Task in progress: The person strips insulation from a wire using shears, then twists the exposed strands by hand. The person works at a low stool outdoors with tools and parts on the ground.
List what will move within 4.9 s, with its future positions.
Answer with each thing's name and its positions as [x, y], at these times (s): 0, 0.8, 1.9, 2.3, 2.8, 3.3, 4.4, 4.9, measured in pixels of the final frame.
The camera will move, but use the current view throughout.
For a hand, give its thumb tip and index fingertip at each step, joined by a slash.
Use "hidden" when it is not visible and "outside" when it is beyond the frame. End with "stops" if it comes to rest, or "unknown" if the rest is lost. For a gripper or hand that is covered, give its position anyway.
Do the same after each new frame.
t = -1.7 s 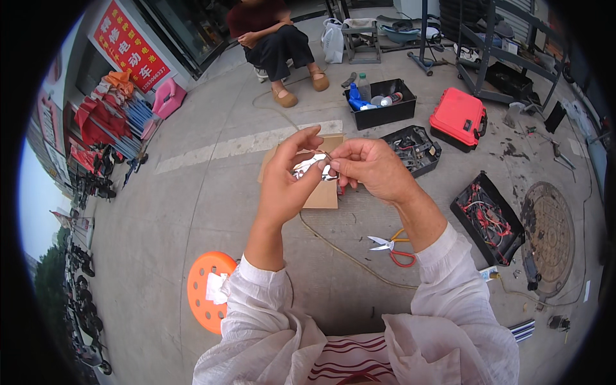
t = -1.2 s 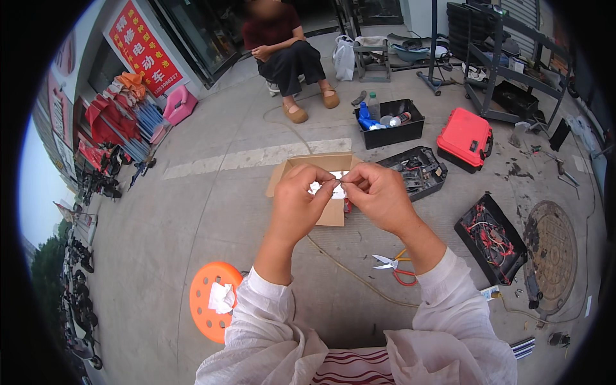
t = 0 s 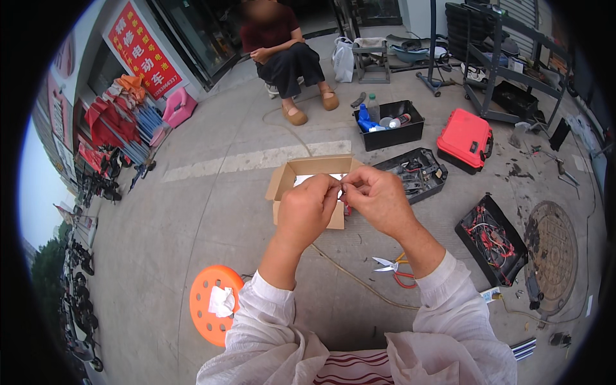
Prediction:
short wire with exposed copper strands: [342, 187] [343, 186] [344, 186] [342, 187] [349, 192] [344, 190] [335, 181] [333, 177]
left hand: [334, 187]/[333, 185] [336, 188]/[336, 184] [339, 187]/[336, 187] [337, 187]/[334, 187] [340, 191]/[339, 189] [339, 189]/[337, 188] [316, 171]/[316, 173] [309, 169]/[312, 170]

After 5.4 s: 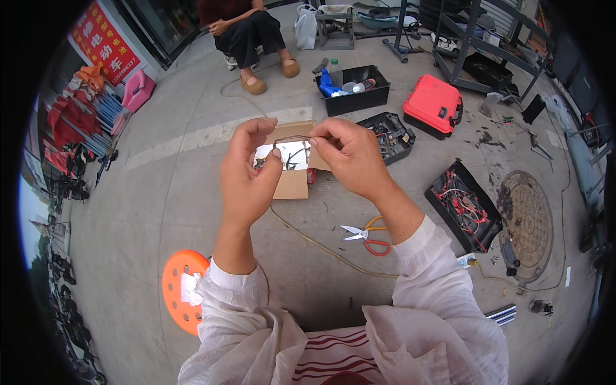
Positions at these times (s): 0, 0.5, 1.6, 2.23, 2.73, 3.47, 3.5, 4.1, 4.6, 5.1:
short wire with exposed copper strands: [294, 139] [305, 143] [296, 140] [295, 145] [296, 145] [296, 150] [296, 149] [298, 148] [298, 151] [309, 155]
left hand: [279, 144]/[270, 123] [297, 154]/[300, 140] [288, 146]/[289, 138] [289, 147]/[293, 143] [288, 145]/[294, 142] [288, 146]/[292, 145] [287, 147]/[292, 145] [290, 146]/[293, 144] [290, 148]/[293, 146] [300, 153]/[303, 152]
right hand: [313, 142]/[314, 141] [313, 145]/[322, 143] [297, 148]/[298, 148] [302, 146]/[301, 149] [305, 142]/[301, 146] [304, 147]/[300, 150] [305, 148]/[300, 151] [305, 145]/[301, 146] [304, 148]/[301, 149] [315, 148]/[310, 145]

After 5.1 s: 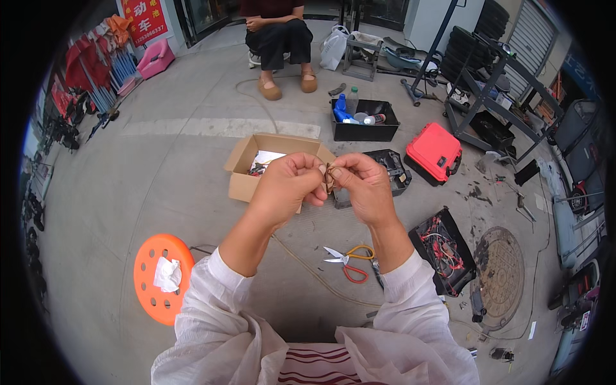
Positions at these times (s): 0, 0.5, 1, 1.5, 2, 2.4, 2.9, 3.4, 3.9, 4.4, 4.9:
left hand: [321, 170]/[324, 170] [326, 176]/[325, 174] [324, 174]/[323, 171] [319, 165]/[322, 167] [320, 163]/[325, 162] [322, 161]/[325, 161] [324, 167]/[325, 165] [320, 162]/[322, 163] [301, 146]/[308, 150] [307, 154]/[310, 153] [314, 175]/[315, 174]
right hand: [335, 169]/[331, 165] [336, 171]/[333, 160] [333, 175]/[334, 169] [333, 176]/[335, 171] [335, 174]/[336, 167] [338, 171]/[340, 163] [337, 171]/[341, 165] [333, 173]/[337, 162] [337, 169]/[343, 166] [335, 168]/[337, 166] [326, 177]/[328, 181]

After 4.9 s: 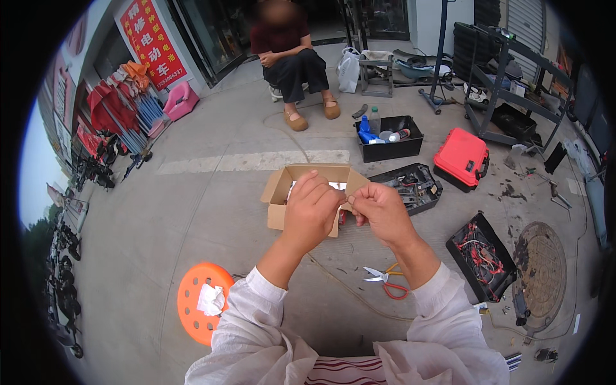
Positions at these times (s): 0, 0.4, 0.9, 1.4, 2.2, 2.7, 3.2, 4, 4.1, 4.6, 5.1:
short wire with exposed copper strands: [346, 200] [346, 194] [347, 197] [352, 196] [349, 198] [356, 206] [352, 196] [357, 200] [359, 199] [361, 187] [346, 195]
left hand: [341, 199]/[341, 198] [335, 195]/[336, 201] [348, 211]/[352, 214] [349, 212]/[356, 216] [349, 206]/[356, 212] [357, 205]/[361, 211] [353, 203]/[358, 208] [358, 208]/[360, 210] [356, 206]/[357, 206] [355, 205]/[362, 212] [341, 192]/[346, 185]
right hand: [353, 199]/[355, 203] [354, 191]/[350, 196] [351, 206]/[342, 201] [357, 201]/[360, 209] [352, 198]/[347, 202] [360, 189]/[364, 199] [351, 192]/[356, 196] [355, 190]/[359, 197] [357, 187]/[360, 194] [356, 191]/[354, 197] [352, 200]/[357, 203]

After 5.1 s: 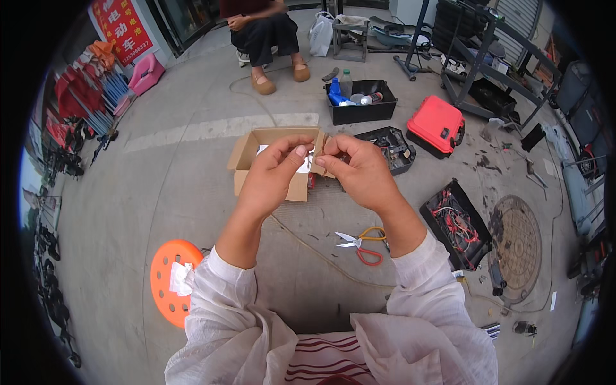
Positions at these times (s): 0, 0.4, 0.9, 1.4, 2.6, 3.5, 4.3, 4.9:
short wire with exposed copper strands: [314, 154] [305, 159] [302, 153] [295, 156] [416, 134] [346, 135] [310, 174] hidden
left hand: [308, 150]/[314, 143] [295, 144]/[301, 144] [285, 139]/[293, 144] [288, 140]/[288, 147] outside unknown
right hand: [320, 160]/[326, 162] [309, 173]/[318, 168] [305, 160]/[309, 165] [292, 172]/[300, 165] [436, 119]/[411, 123] [349, 138]/[346, 142] [309, 163]/[312, 169] [359, 249]/[360, 237]

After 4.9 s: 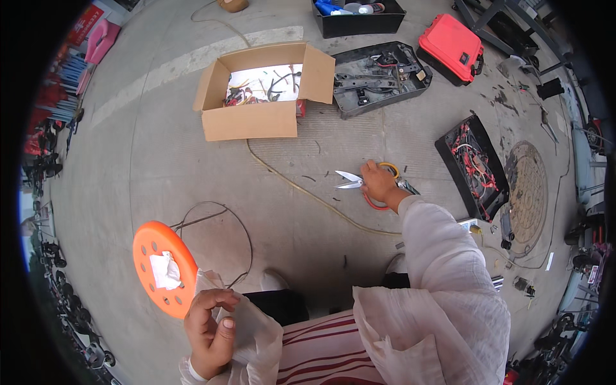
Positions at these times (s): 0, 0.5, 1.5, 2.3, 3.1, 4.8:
shears with red and yellow handles: [363, 182] [365, 178] [375, 173] stops
left hand: [232, 318]/[228, 295] [241, 322]/[231, 297] [236, 320]/[227, 298] [246, 326]/[235, 303] [247, 323]/[237, 305] [261, 327]/[251, 307]
right hand: [364, 189]/[365, 175] [369, 182]/[369, 171] [385, 187]/[386, 168] [367, 192]/[367, 188] [368, 194]/[362, 188] [367, 191]/[369, 190]

